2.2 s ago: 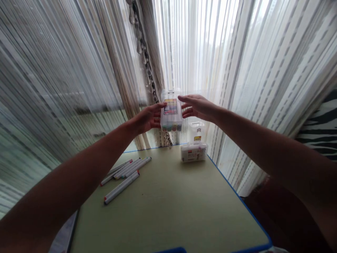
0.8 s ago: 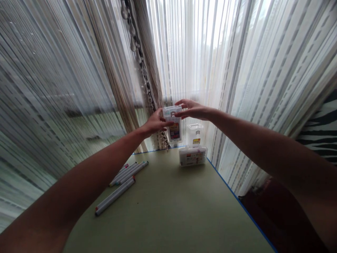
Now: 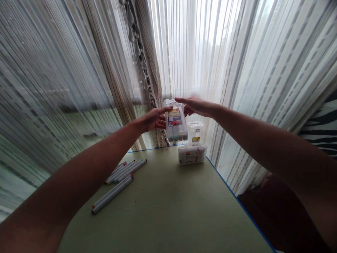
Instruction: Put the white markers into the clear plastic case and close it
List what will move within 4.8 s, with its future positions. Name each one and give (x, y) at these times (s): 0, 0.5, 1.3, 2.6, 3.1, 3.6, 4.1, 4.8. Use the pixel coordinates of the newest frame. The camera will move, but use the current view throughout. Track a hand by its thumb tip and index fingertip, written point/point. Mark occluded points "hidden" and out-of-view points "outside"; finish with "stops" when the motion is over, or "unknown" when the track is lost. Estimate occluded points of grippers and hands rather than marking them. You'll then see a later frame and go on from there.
clear plastic case filled with markers: (175, 122) (177, 122) (177, 122) (179, 137) stops
left hand: (174, 107)/(174, 114) (177, 107)/(177, 113) (180, 119)/(172, 106) (181, 140)/(174, 128) (179, 143)/(175, 135) (180, 145)/(175, 136) (169, 153)/(169, 150) (168, 175)/(169, 168)
right hand: (173, 98)/(180, 111) (176, 98)/(182, 111) (179, 112)/(179, 108) (184, 134)/(180, 124) (185, 133)/(180, 124) (185, 133)/(179, 122) (188, 128)/(184, 117) (194, 134)/(189, 121)

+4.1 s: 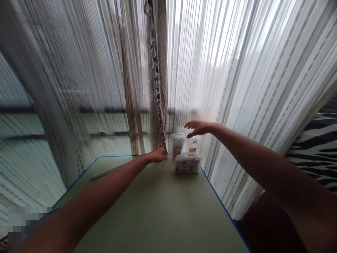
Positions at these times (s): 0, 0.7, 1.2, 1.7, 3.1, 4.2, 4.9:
empty clear plastic case: (193, 146) (193, 146) (192, 146) (198, 134) (150, 195) (145, 194) (146, 191)
left hand: (167, 159)/(167, 157) (165, 180)/(166, 174) (165, 186)/(166, 177) (155, 154)/(162, 159) (154, 184)/(158, 185) (149, 183)/(154, 177) (151, 186)/(155, 174)
right hand: (187, 138)/(184, 129) (192, 145)/(189, 133) (196, 145)/(190, 133) (190, 145)/(192, 134) (156, 174)/(158, 168) (161, 178)/(162, 161) (155, 176)/(156, 165)

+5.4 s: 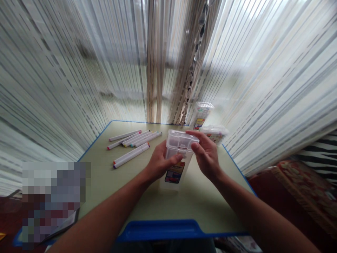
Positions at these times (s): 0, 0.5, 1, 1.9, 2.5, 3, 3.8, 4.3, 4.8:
empty clear plastic case: (177, 160) (178, 161) (180, 162) (182, 164) (185, 151) (184, 137) (174, 133) (167, 131) (171, 139)
left hand: (184, 155)/(184, 145) (186, 160)/(184, 148) (186, 165)/(184, 150) (186, 171)/(186, 153) (184, 167)/(184, 147) (176, 146)/(168, 135) (162, 133)/(161, 133) (157, 131)/(155, 128) (158, 131)/(157, 129)
right hand: (193, 142)/(187, 134) (201, 138)/(191, 134) (210, 133)/(194, 135) (198, 132)/(192, 130) (201, 133)/(197, 126) (202, 132)/(202, 129) (197, 133)/(197, 137) (185, 142)/(186, 143) (186, 147)/(187, 154)

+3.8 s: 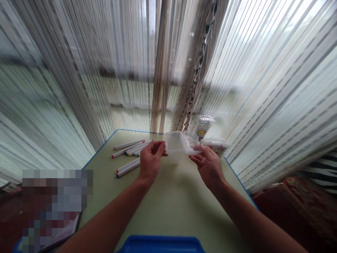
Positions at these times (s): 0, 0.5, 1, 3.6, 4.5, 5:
empty clear plastic case: (177, 143) (171, 141) (175, 149) (191, 193) stops
left hand: (167, 143)/(165, 143) (162, 141)/(160, 138) (163, 142)/(162, 139) (183, 180)/(191, 174) (172, 157)/(166, 167) (170, 157)/(164, 165)
right hand: (199, 144)/(199, 148) (189, 153)/(189, 153) (189, 157)/(190, 165) (207, 230)/(209, 215) (192, 151)/(194, 159) (194, 146)/(188, 155)

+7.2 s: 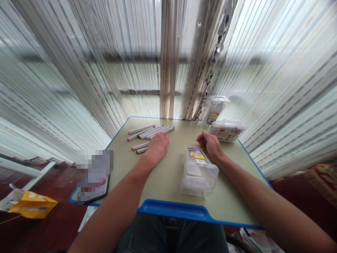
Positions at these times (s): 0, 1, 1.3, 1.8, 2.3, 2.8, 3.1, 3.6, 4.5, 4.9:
white marker with purple ends: (147, 148) (170, 126) (171, 126) (172, 122) (182, 123) (186, 112) (185, 114) (184, 116) stops
left hand: (163, 142)/(167, 143) (162, 116)/(158, 113) (158, 115)/(153, 113) (158, 117)/(155, 114) (170, 119)/(168, 114) (176, 123)/(179, 121) (171, 120)/(173, 119) (169, 119)/(172, 118) (174, 121)/(174, 120) (174, 122)/(174, 120)
right hand: (202, 130)/(198, 141) (199, 121)/(195, 131) (182, 115)/(178, 118) (181, 128)/(177, 127) (180, 122)/(177, 126) (189, 109)/(189, 112) (195, 109)/(196, 110) (197, 114)/(195, 115) (195, 117)/(194, 115) (194, 117)/(193, 116)

